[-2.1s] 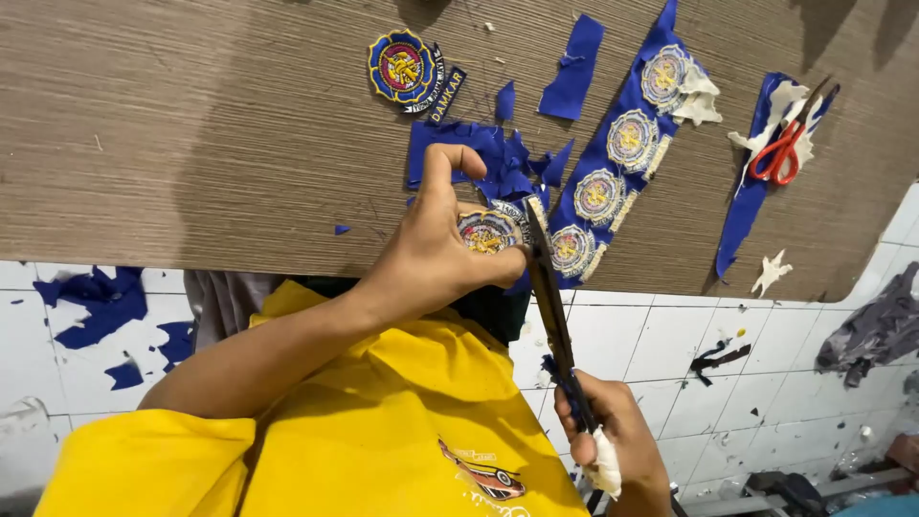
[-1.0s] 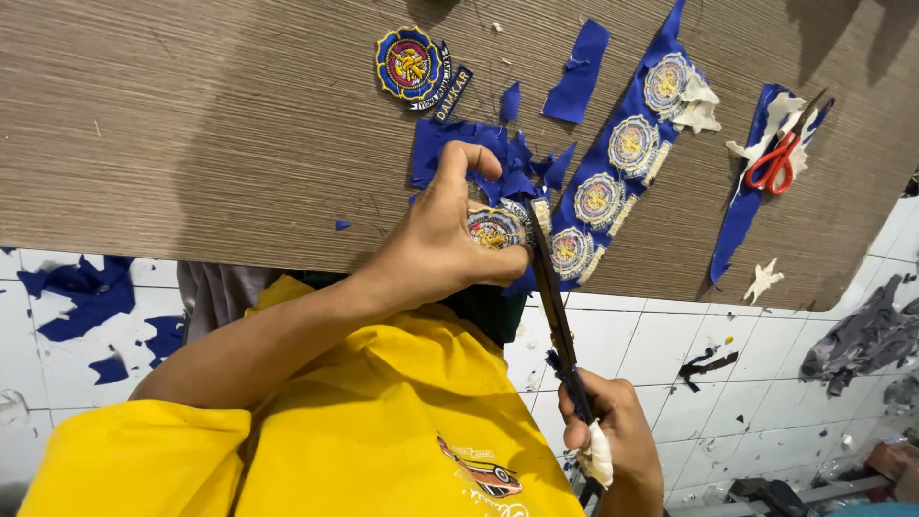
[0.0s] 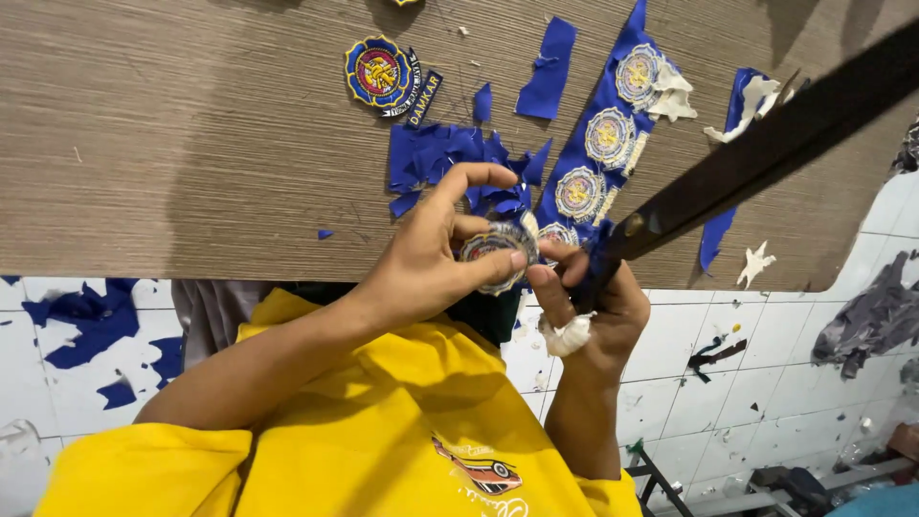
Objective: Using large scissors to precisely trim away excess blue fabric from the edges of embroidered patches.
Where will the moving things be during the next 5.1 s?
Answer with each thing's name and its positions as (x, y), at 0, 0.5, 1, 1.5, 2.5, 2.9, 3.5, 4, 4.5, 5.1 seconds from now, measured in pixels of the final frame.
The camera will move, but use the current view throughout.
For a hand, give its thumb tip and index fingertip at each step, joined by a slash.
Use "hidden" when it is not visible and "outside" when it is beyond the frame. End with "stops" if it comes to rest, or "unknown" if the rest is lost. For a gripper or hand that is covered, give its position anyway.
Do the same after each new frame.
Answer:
large black scissors: (675, 208) (726, 205) (605, 311) (601, 320) (601, 317) (596, 317) (590, 316) (586, 313) (617, 309) (644, 306)
embroidered DAMKAR patch: (500, 256) (501, 268) (496, 247) (496, 245) (490, 252) (492, 261) (494, 264) (488, 263) (496, 258) (490, 218)
left hand: (522, 259)/(513, 188) (527, 265)/(537, 242) (505, 230)/(519, 210) (503, 216)/(516, 207) (504, 225)/(520, 222) (498, 248)/(523, 235) (513, 246)/(531, 237) (494, 244)/(514, 237) (518, 235)/(527, 230) (502, 204)/(509, 176)
right hand: (538, 273)/(568, 284) (583, 273)/(604, 280) (565, 392)/(607, 380) (571, 399)/(634, 402) (576, 411)/(652, 421) (565, 413)/(635, 406) (552, 403)/(619, 402) (552, 397)/(624, 404) (562, 384)/(604, 375) (584, 364)/(622, 373)

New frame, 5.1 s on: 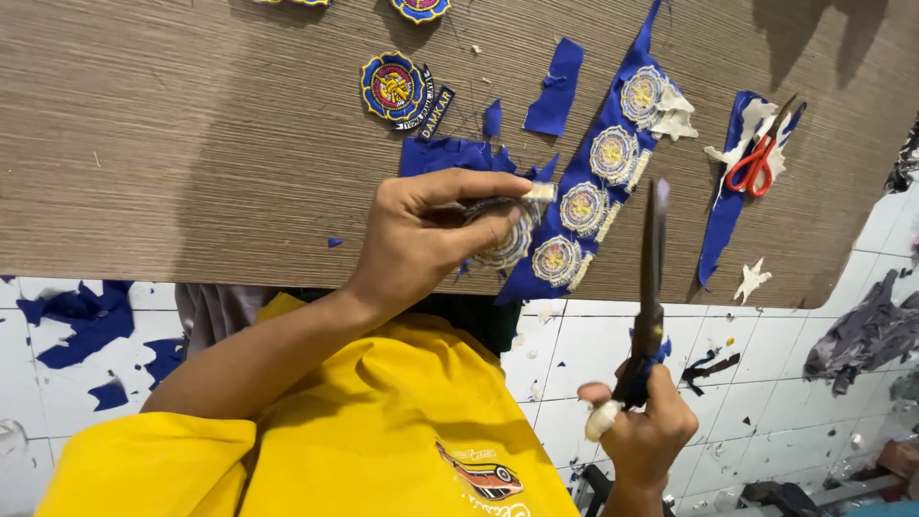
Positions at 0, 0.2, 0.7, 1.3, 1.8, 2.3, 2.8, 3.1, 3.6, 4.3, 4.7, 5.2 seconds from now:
large black scissors: (648, 319) (615, 324) (610, 321) (623, 307) (709, 260) (691, 218) (689, 212) (663, 207) (682, 212) (701, 241) (703, 238) (682, 221)
embroidered DAMKAR patch: (507, 230) (519, 217) (516, 228) (519, 227) (548, 282) (524, 295) (533, 290) (519, 288) (534, 283) (539, 290) (539, 288) (531, 276)
left hand: (519, 217)/(526, 190) (521, 217)/(522, 185) (510, 240)/(513, 220) (516, 229)/(496, 152) (563, 312)/(570, 260) (549, 301)/(548, 272) (527, 286)/(529, 255) (493, 173)/(520, 163) (468, 198)/(492, 157) (517, 288)/(518, 299) (519, 299)/(526, 254) (496, 268)/(509, 266)
right hand: (588, 374)/(625, 384) (565, 388)/(625, 406) (558, 376)/(625, 412) (572, 392)/(578, 376) (565, 312)/(595, 324) (531, 307)/(564, 324) (537, 292)/(567, 308) (528, 296)/(556, 310) (546, 297)/(576, 309) (551, 300)/(576, 317) (548, 295)/(572, 309) (533, 282)/(553, 302)

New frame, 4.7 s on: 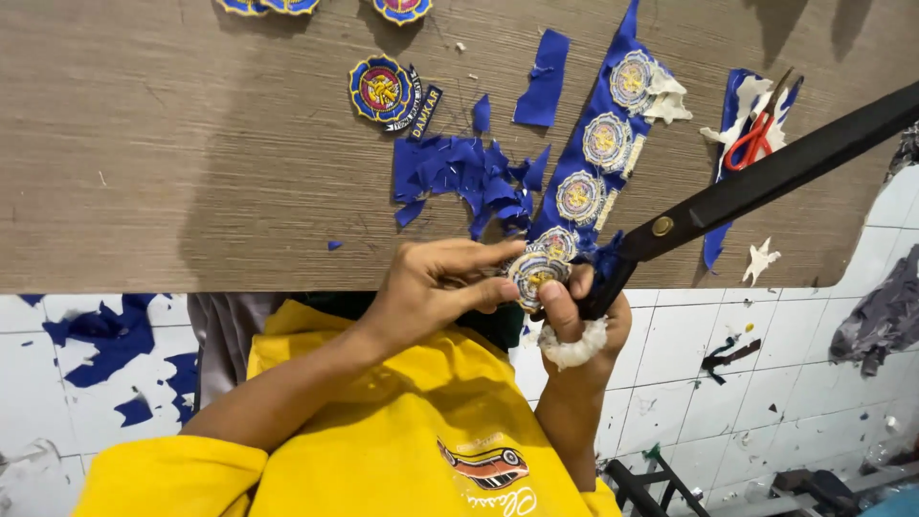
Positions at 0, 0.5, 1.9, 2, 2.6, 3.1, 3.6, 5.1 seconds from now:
large black scissors: (696, 215) (675, 200) (586, 295) (587, 297) (598, 301) (608, 314) (611, 312) (686, 200)
embroidered DAMKAR patch: (534, 276) (526, 265) (481, 191) (479, 196) (479, 213) (481, 228) (473, 257) (504, 273)
left hand: (514, 288)/(517, 243) (491, 259)/(504, 256) (456, 198)/(466, 214) (459, 198)/(467, 220) (461, 197)/(451, 230) (473, 202)/(451, 242) (469, 206)/(434, 252) (522, 218)/(530, 219)
right hand: (545, 283)/(570, 295) (530, 271)/(550, 289) (550, 373)/(609, 370) (554, 370)/(612, 375) (574, 381)/(642, 390) (590, 383)/(660, 395) (590, 368)/(669, 387) (519, 271)/(554, 280)

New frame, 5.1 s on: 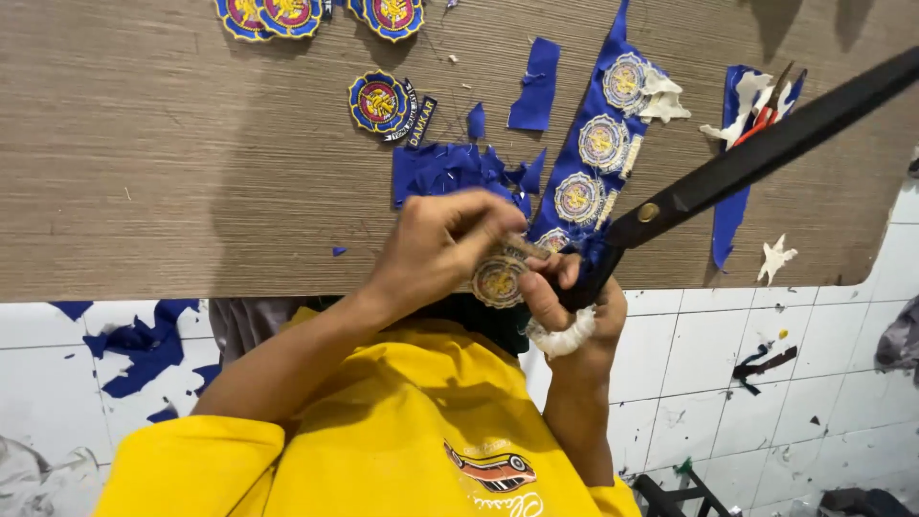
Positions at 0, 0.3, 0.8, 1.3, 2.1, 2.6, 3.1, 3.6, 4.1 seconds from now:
large black scissors: (682, 197) (672, 195) (666, 192) (687, 191) (593, 270) (566, 307) (584, 306) (666, 262) (742, 198)
embroidered DAMKAR patch: (503, 274) (500, 261) (495, 277) (508, 268) (435, 217) (432, 212) (429, 214) (457, 223) (479, 244)
left hand: (515, 219)/(523, 219) (511, 305)/(507, 193) (456, 188)/(463, 132) (407, 189)/(411, 134) (432, 215)/(440, 214) (434, 208)/(435, 207) (433, 208)/(438, 193) (448, 234)/(457, 216) (471, 251)/(480, 233)
right hand: (520, 273)/(555, 282) (523, 282)/(558, 281) (516, 275)/(548, 279) (524, 267)/(561, 271) (553, 374)/(557, 324) (547, 376)/(600, 386) (563, 355)/(632, 379) (632, 319)/(600, 334) (589, 220)/(622, 251)

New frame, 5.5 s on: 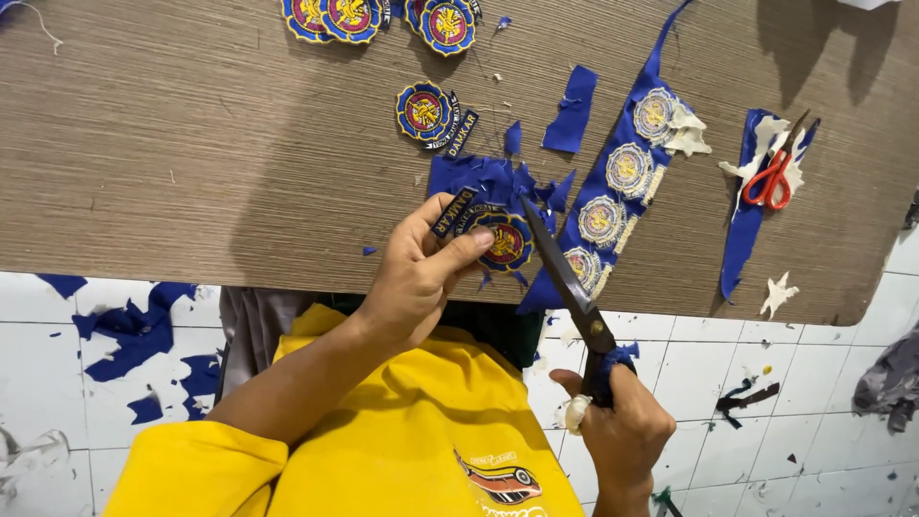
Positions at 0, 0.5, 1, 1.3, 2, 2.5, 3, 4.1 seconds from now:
large black scissors: (592, 322) (593, 306) (586, 307) (703, 238) (706, 242) (713, 238) (641, 308) (624, 325)
embroidered DAMKAR patch: (495, 234) (507, 219) (530, 237) (558, 268) (546, 266) (548, 263) (524, 237) (522, 228)
left hand: (486, 235)/(483, 206) (484, 228)/(492, 202) (500, 247)/(521, 221) (526, 278)/(541, 244) (540, 312)/(512, 240) (504, 263)/(517, 247) (500, 249)/(486, 263) (498, 247)/(507, 242)
right hand: (554, 373)/(609, 408) (553, 372)/(583, 373) (562, 361)/(557, 366) (575, 293)/(591, 307) (561, 282)/(584, 301) (563, 279)/(589, 297) (590, 372)/(631, 357) (634, 354)/(665, 395)

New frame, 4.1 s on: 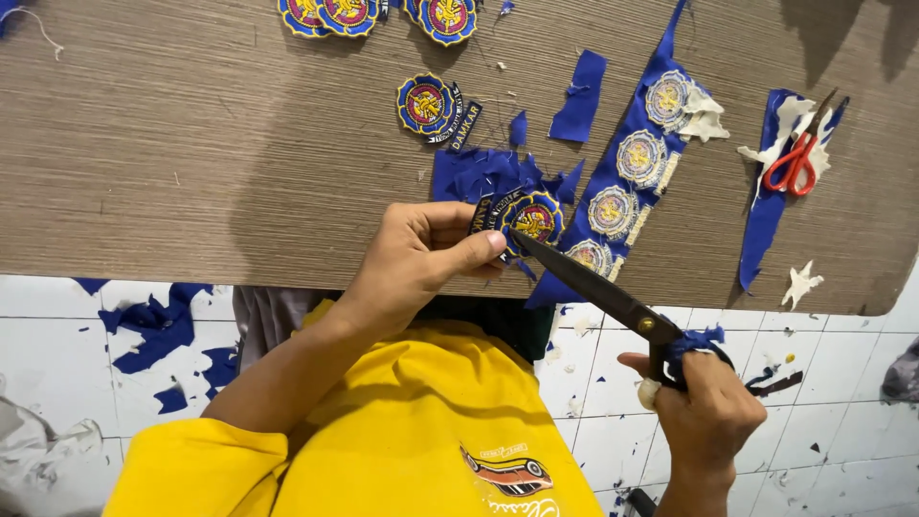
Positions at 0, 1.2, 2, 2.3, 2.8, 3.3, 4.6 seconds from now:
large black scissors: (636, 317) (552, 292) (533, 304) (533, 303) (530, 298) stops
embroidered DAMKAR patch: (526, 223) (489, 248) (485, 256) (486, 262) (481, 254) (477, 251) (486, 257)
left hand: (502, 243)/(511, 237) (533, 273)/(497, 244) (515, 248)/(460, 279) (518, 257)/(470, 287) (506, 255)/(478, 274) (517, 270)/(468, 282) (518, 264)/(497, 208)
right hand: (646, 347)/(679, 389) (556, 401)/(523, 360) (551, 417)/(518, 384) (553, 410)/(515, 348) (530, 412)/(519, 374) (518, 412)/(520, 363) (553, 413)/(519, 375)

